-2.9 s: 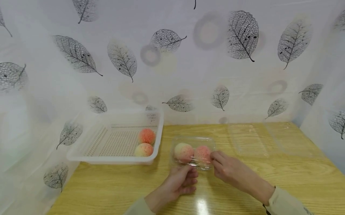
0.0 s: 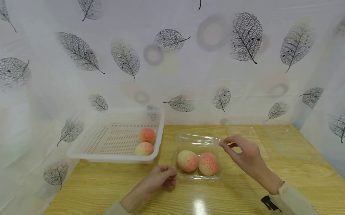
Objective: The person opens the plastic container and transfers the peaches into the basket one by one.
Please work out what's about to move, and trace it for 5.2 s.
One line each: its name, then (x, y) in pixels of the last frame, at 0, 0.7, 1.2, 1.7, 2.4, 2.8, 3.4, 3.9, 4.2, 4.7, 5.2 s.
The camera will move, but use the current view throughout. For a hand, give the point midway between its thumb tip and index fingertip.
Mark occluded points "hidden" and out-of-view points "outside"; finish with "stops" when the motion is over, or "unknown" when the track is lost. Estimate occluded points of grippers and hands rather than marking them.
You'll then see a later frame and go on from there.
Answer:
right hand: (223, 146) (222, 141) (222, 139) (220, 140) (220, 136) (219, 136) (218, 138) (218, 137) (218, 137) (218, 138) (218, 140)

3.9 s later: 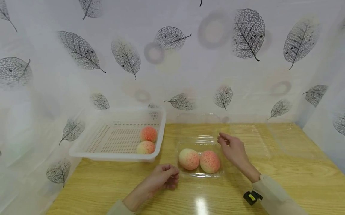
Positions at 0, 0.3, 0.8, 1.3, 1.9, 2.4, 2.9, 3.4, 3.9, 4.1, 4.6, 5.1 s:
left hand: (179, 172) (179, 172) (179, 172) (178, 173) (178, 173) (178, 173) (178, 173) (179, 174) (169, 177) (159, 173) (130, 160) (124, 160)
right hand: (220, 136) (220, 136) (220, 137) (219, 139) (219, 139) (218, 141) (218, 141) (218, 139) (207, 153) (206, 159) (205, 163) (204, 163)

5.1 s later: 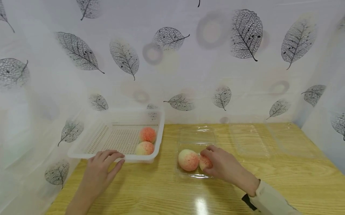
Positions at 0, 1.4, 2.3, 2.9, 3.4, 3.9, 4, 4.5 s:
pink and yellow peach: (209, 162) (208, 161) (208, 160) (207, 156) (208, 154) (206, 147) (206, 145) (199, 136)
right hand: (203, 164) (201, 163) (201, 162) (201, 160) (202, 156) (200, 149) (199, 147) (194, 139)

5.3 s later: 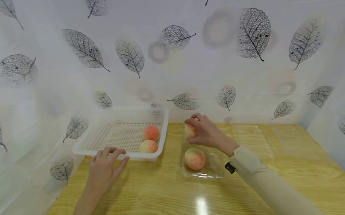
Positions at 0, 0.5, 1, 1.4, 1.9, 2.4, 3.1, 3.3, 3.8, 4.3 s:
pink and yellow peach: (192, 130) (186, 129) (182, 127) (178, 127) (172, 126) (164, 125) (150, 125) (146, 125) (139, 127) (134, 130)
right hand: (186, 131) (181, 131) (177, 129) (173, 128) (168, 127) (159, 127) (144, 127) (142, 127) (135, 127) (129, 133)

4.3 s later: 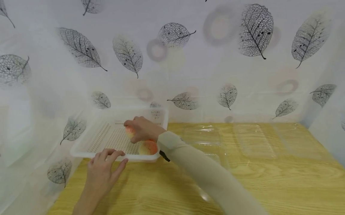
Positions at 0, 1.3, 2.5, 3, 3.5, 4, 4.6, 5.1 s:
right hand: (128, 134) (134, 135) (147, 130) (155, 131) (159, 132) (166, 134) (173, 142) (179, 148)

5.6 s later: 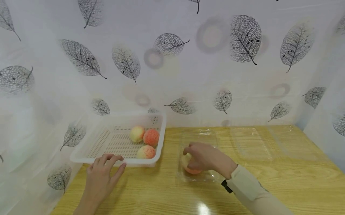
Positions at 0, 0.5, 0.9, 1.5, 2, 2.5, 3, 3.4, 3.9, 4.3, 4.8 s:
pink and yellow peach: (192, 164) (193, 166) (194, 166) (194, 166) (194, 166) (193, 165) (191, 163) (188, 157) (181, 148) (172, 144) (164, 143)
right hand: (188, 161) (187, 166) (189, 168) (189, 168) (188, 167) (188, 167) (186, 165) (184, 158) (176, 151) (167, 147) (159, 146)

